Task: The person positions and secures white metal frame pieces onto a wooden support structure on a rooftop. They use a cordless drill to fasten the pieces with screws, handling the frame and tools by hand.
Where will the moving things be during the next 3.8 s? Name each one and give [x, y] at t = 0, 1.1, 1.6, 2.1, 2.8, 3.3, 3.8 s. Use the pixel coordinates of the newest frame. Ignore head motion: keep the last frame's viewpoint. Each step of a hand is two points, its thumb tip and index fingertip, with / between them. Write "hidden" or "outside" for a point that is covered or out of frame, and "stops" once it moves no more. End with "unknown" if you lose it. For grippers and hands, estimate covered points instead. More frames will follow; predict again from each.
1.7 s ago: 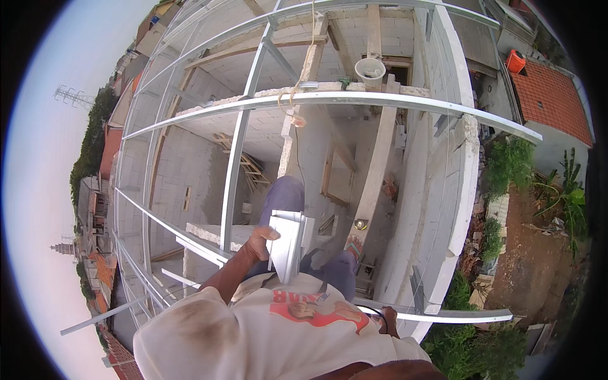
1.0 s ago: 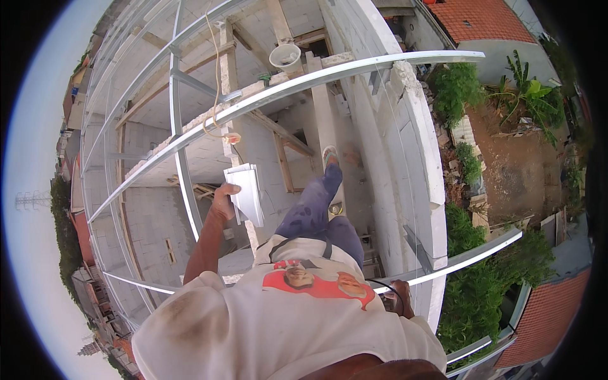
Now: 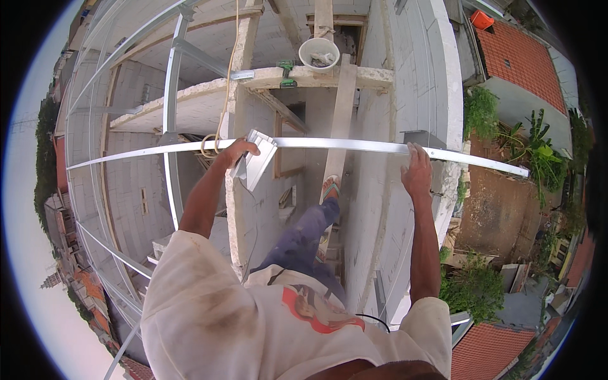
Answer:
stack of white metal pieces: [256, 160] [258, 168] [255, 168] [260, 167] [268, 165] [266, 170] [259, 166]
left hand: [255, 151]/[259, 145] [260, 171]/[268, 148] [256, 166]/[264, 140] [259, 164]/[269, 140] [270, 162]/[273, 137] [269, 168]/[271, 143] [267, 166]/[245, 166]
right hand: [403, 163]/[411, 147] [365, 269]/[375, 274] [418, 209]/[408, 208] [449, 156]/[432, 155] [411, 91]/[403, 100] [373, 34]/[376, 34] outside

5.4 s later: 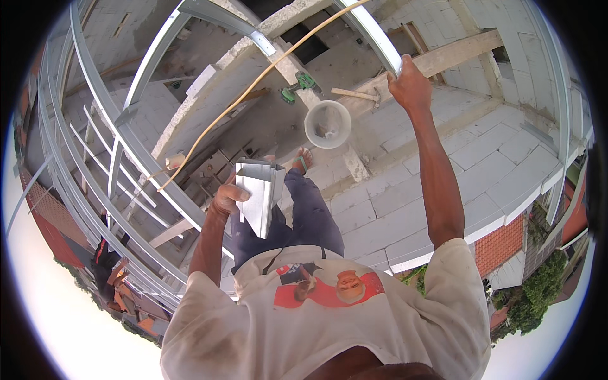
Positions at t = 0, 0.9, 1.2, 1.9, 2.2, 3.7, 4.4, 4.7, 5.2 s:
stack of white metal pieces: [257, 195] [255, 196] [271, 186] [289, 156] [300, 124] [331, 104] [328, 100] [336, 86] [357, 71]
white angle-cut metal piece: hidden hidden hidden hidden hidden hidden [356, 106] [381, 106] [392, 92]
left hand: [241, 199]/[270, 163] [245, 194]/[261, 177] [261, 184]/[279, 167] [285, 155]/[298, 130] [298, 122]/[311, 108] [333, 104]/[339, 99] [336, 93]/[337, 94] [343, 81]/[345, 83] [360, 64]/[365, 66]
right hand: [390, 73]/[403, 68] [397, 71]/[411, 64] [393, 73]/[406, 67] [385, 72]/[391, 64] [385, 71]/[392, 62] [317, 108]/[353, 106] [352, 115]/[352, 103] [393, 110]/[381, 105] [405, 91]/[402, 92]

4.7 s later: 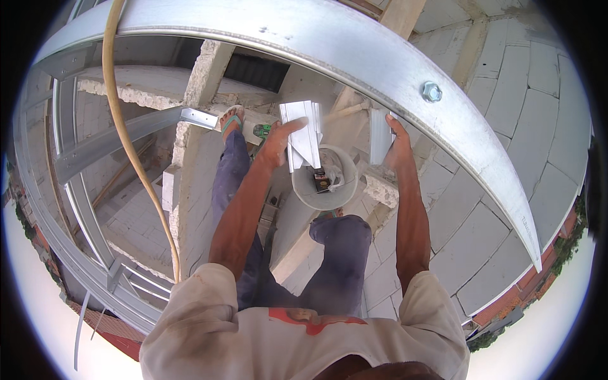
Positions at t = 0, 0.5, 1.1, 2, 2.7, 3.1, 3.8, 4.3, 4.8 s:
stack of white metal pieces: [301, 134] [319, 87] [323, 88] [330, 97] [317, 101] [319, 100] [321, 99] [336, 98] [357, 82]
white angle-cut metal piece: [380, 136] [380, 82] [374, 62] [378, 77] stops
white angle-cut metal piece: hidden hidden hidden [348, 89] [369, 61] [365, 69] [375, 67] stops
wooden-handled claw hammer: [346, 112] [346, 112] [346, 112] [346, 112] [346, 112] [346, 112] [331, 126] [334, 131] [334, 131]
left hand: [305, 121]/[311, 119] [317, 76]/[325, 74] [318, 74]/[328, 71] [324, 80]/[334, 77] [306, 84]/[319, 81] [306, 84]/[320, 80] [311, 82]/[324, 79] [333, 86]/[344, 85] [341, 97]/[331, 87]
right hand: [397, 121]/[377, 119] [391, 73]/[388, 76] [384, 67]/[396, 68] [356, 78]/[343, 75] [379, 65]/[373, 47] [361, 81]/[357, 66] [343, 125]/[345, 116] [344, 111]/[357, 93] [356, 96]/[367, 76]

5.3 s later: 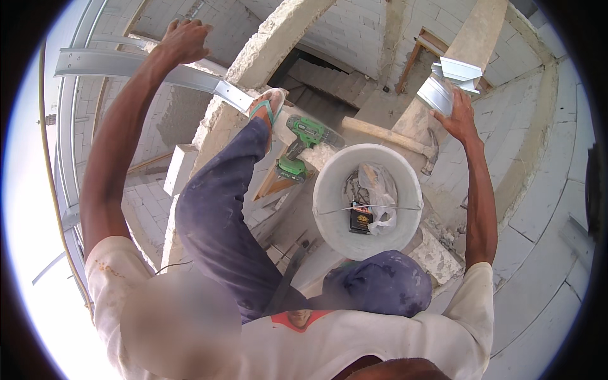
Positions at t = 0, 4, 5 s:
stack of white metal pieces: [436, 95] [446, 106] [446, 106]
left hand: [206, 52]/[210, 28] [101, 28]/[93, 25] [96, 39]/[93, 25]

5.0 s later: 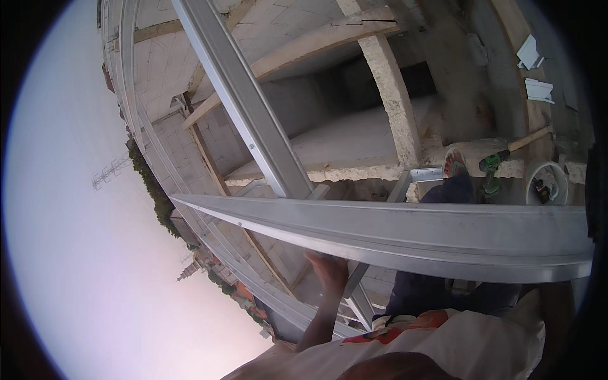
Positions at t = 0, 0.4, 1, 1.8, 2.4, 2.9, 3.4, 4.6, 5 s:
white plastic bucket: [547, 185] [547, 185] [547, 185] [546, 187] hidden hidden hidden [505, 103] [517, 136]
left hand: [339, 249]/[315, 245] [331, 242]/[306, 244] [327, 249]/[308, 241] [457, 218]/[480, 183] [470, 234]/[480, 181] [374, 220]/[364, 180] [364, 218]/[369, 182] [366, 218]/[368, 181] [367, 223]/[368, 184]

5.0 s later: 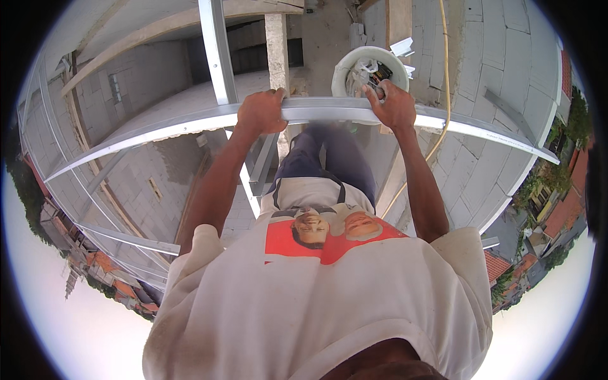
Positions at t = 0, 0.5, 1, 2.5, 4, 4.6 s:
white plastic bucket: [371, 81] [368, 74] [370, 75] [356, 71] [227, 4] [230, 3]
left hand: [279, 120]/[280, 97] [281, 122]/[281, 99] [279, 120]/[280, 99] [233, 92]/[208, 79] [165, 127]/[166, 130] [164, 129]/[164, 135]
right hand: [365, 89]/[382, 96] [366, 92]/[379, 98] [367, 87]/[380, 95] [366, 63]/[381, 80] outside [226, 5]/outside

